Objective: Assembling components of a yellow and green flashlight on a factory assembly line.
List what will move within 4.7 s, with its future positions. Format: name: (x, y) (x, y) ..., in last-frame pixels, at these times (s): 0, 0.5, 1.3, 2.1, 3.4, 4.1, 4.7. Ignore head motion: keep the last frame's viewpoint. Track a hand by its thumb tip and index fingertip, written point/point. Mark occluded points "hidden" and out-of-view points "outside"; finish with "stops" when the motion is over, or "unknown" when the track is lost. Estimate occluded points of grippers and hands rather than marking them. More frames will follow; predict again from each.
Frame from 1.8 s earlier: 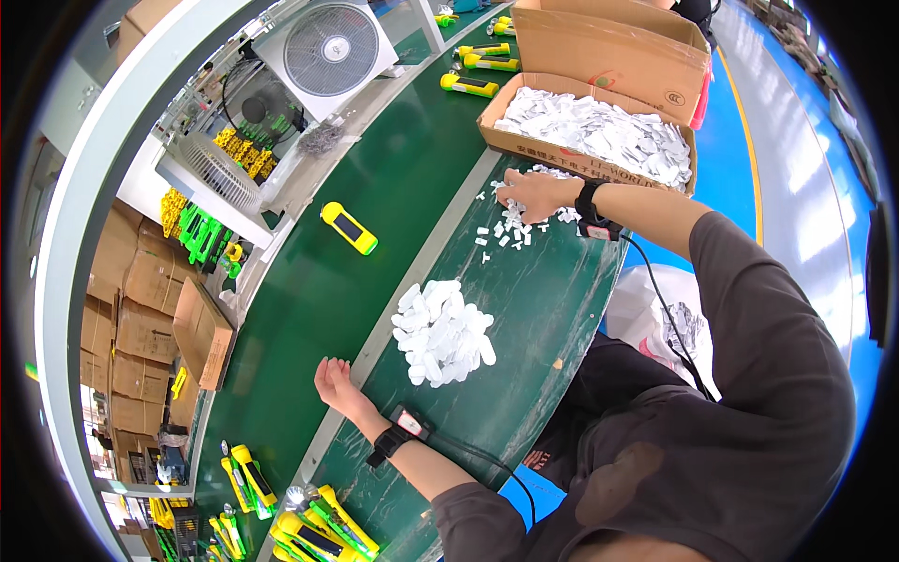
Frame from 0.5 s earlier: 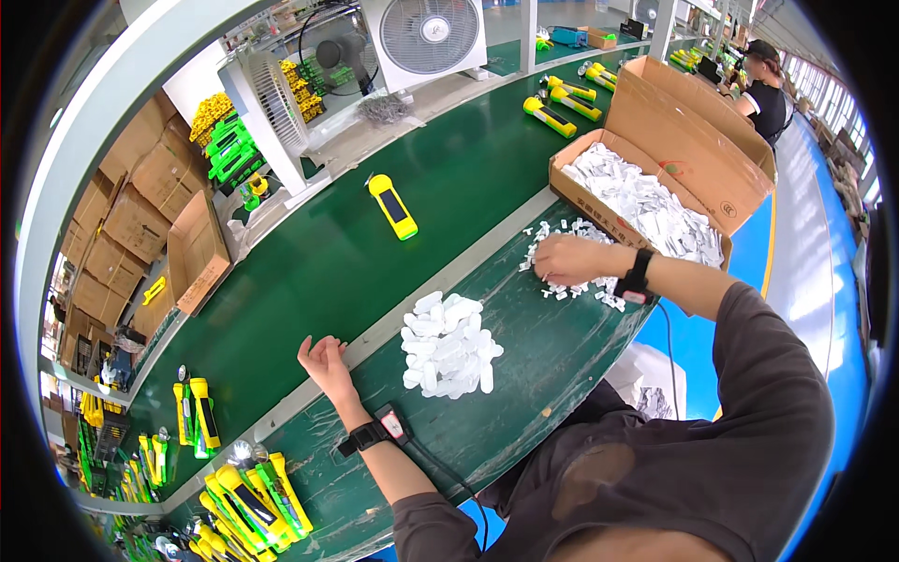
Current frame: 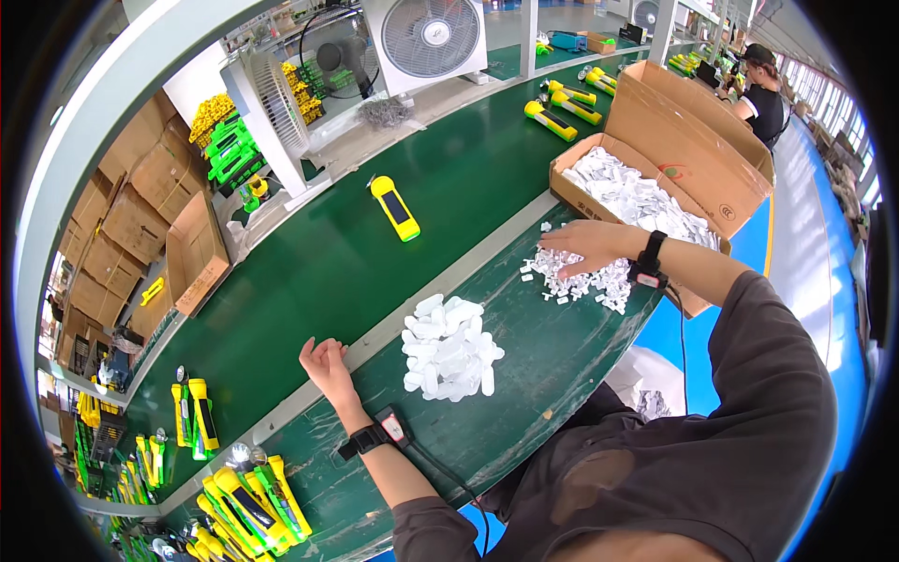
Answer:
left hand: (329, 342)/(313, 337) (329, 341)/(318, 337) (330, 345)/(321, 337) (329, 346)/(322, 337) (335, 342)/(326, 335) (372, 331)/(369, 320) (577, 306)/(565, 270)
right hand: (562, 276)/(546, 244) (555, 245)/(557, 220) (566, 302)/(578, 258) (610, 284)/(625, 260) (558, 234)/(559, 234) (583, 266)/(587, 261) (587, 294)/(590, 285)

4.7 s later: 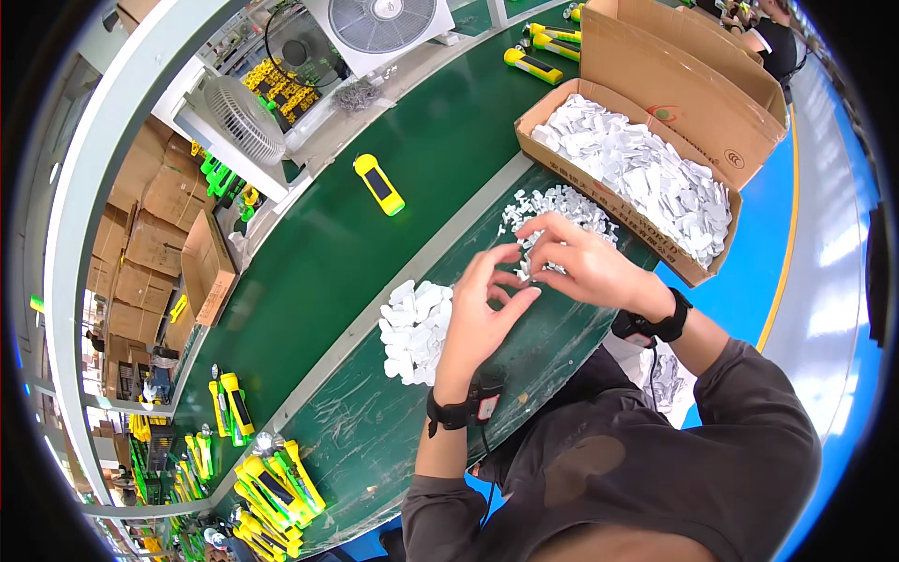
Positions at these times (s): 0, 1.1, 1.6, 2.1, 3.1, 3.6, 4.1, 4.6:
yellow and green flashlight: (237, 405) (237, 405) (237, 405) (237, 405) (237, 405) (237, 405) (246, 399) (205, 361)
left hand: (535, 291)/(519, 252) (515, 259)/(508, 241) (516, 364)/(517, 343) (524, 364)/(532, 345) (503, 262)/(483, 235) (258, 393)/(229, 393) (259, 413)/(243, 408) (209, 350)/(210, 351)
right hand: (546, 277)/(548, 268) (639, 280)/(640, 273) (732, 305)/(735, 290) (741, 290)/(753, 273) (736, 260)/(734, 245) (701, 276)/(696, 272) (650, 269)/(646, 262) (549, 238)/(540, 222)

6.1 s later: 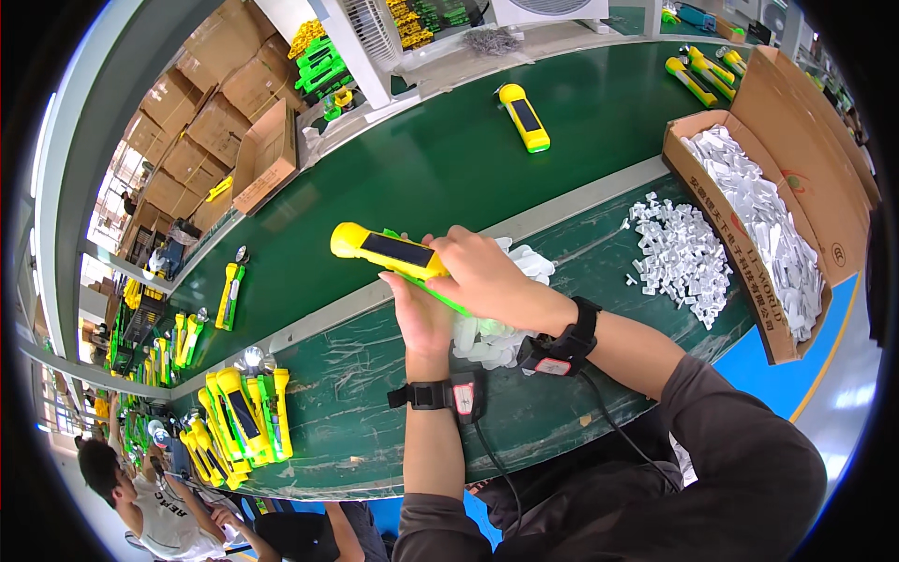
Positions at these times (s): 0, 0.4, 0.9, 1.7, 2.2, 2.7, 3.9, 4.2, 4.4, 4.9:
yellow and green flashlight: (398, 257) (402, 256) (389, 268) (390, 276) (397, 277) (414, 270) (407, 256) (423, 272) stops
white oval plastic cover: hidden hidden hidden hidden hidden (425, 253) (409, 270) (409, 271) (408, 272) (403, 277)
left hand: (380, 274)/(402, 237) (380, 272)/(403, 239) (368, 277)/(388, 237) (401, 259)/(400, 247) (396, 260)/(400, 253) (437, 259)/(421, 246) (447, 257)/(421, 238) (425, 258)/(427, 239) (402, 266)/(427, 241) (403, 265)/(422, 242)
right hand: (436, 283)/(435, 248) (444, 268)/(447, 235) (446, 268)/(444, 256) (453, 298)/(441, 273) (495, 292)/(481, 280) (440, 250)/(441, 245) (426, 275)/(431, 270) (440, 243)/(439, 215) (446, 282)/(438, 244) (442, 294)/(435, 255)

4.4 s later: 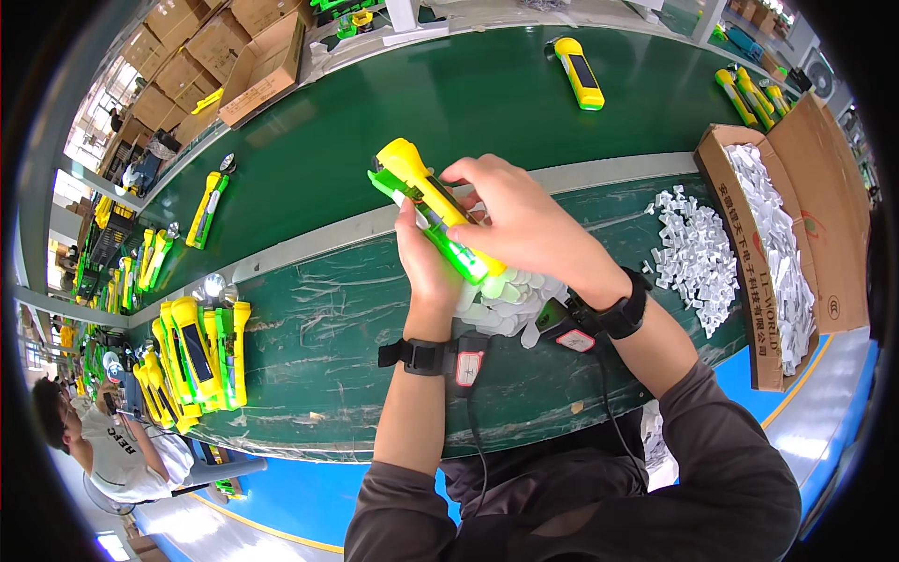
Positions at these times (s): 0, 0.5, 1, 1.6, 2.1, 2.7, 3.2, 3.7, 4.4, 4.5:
yellow and green flashlight: (435, 211) (432, 215) (430, 210) (433, 213) (437, 209) (440, 208) (441, 212) (435, 220) (447, 215) (455, 215)
white oval plastic cover: (410, 208) (403, 212) (402, 210) (401, 207) (415, 208) (421, 207) (417, 209) (424, 200) (435, 189) (446, 187)
left hand: (404, 199)/(439, 176) (407, 199)/(431, 177) (392, 199)/(430, 178) (407, 198)/(433, 180) (400, 196)/(433, 175) (404, 195)/(435, 173) (416, 197)/(433, 180) (409, 199)/(430, 188) (433, 194)/(454, 183) (450, 204)/(458, 179)
right hand: (457, 227)/(454, 181) (448, 239)/(446, 194) (445, 230)/(445, 187) (444, 228)/(440, 193) (452, 223)/(447, 186) (456, 222)/(454, 184) (454, 226)/(452, 195) (506, 222)/(506, 188) (640, 266)/(641, 250) (632, 272)/(633, 256)

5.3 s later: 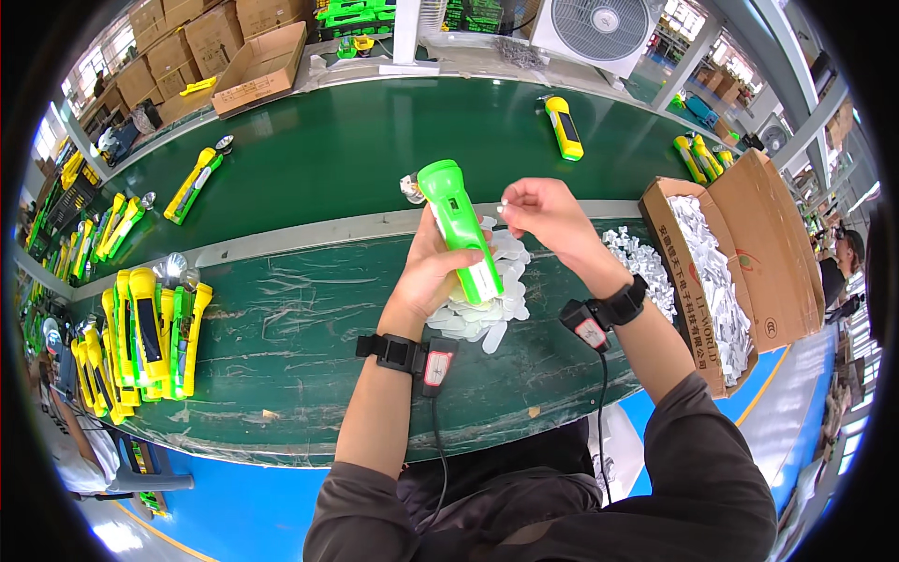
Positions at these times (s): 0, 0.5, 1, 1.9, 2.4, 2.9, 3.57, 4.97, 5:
yellow and green flashlight: (459, 232) (463, 235) (460, 231) (455, 232) (454, 233) (434, 237) (433, 238) (417, 188) (413, 174)
small white switch button: (501, 209) (465, 209) hidden hidden hidden hidden hidden (419, 155) (421, 145)
left hand: (479, 255)/(461, 196) (487, 260)/(461, 191) (485, 258)/(452, 187) (481, 255)/(448, 183) (482, 257)/(448, 187) (417, 205)/(451, 206) (413, 207)/(448, 223) (430, 191)/(419, 165) (427, 178)/(414, 156)
right hand: (500, 210)/(502, 208) (464, 203)/(464, 208) (455, 190)/(452, 184) (450, 194)/(450, 185) (450, 199)/(451, 185) (552, 159)/(499, 166) (577, 178)/(529, 162) (572, 185)/(530, 170) (571, 185)/(530, 172)

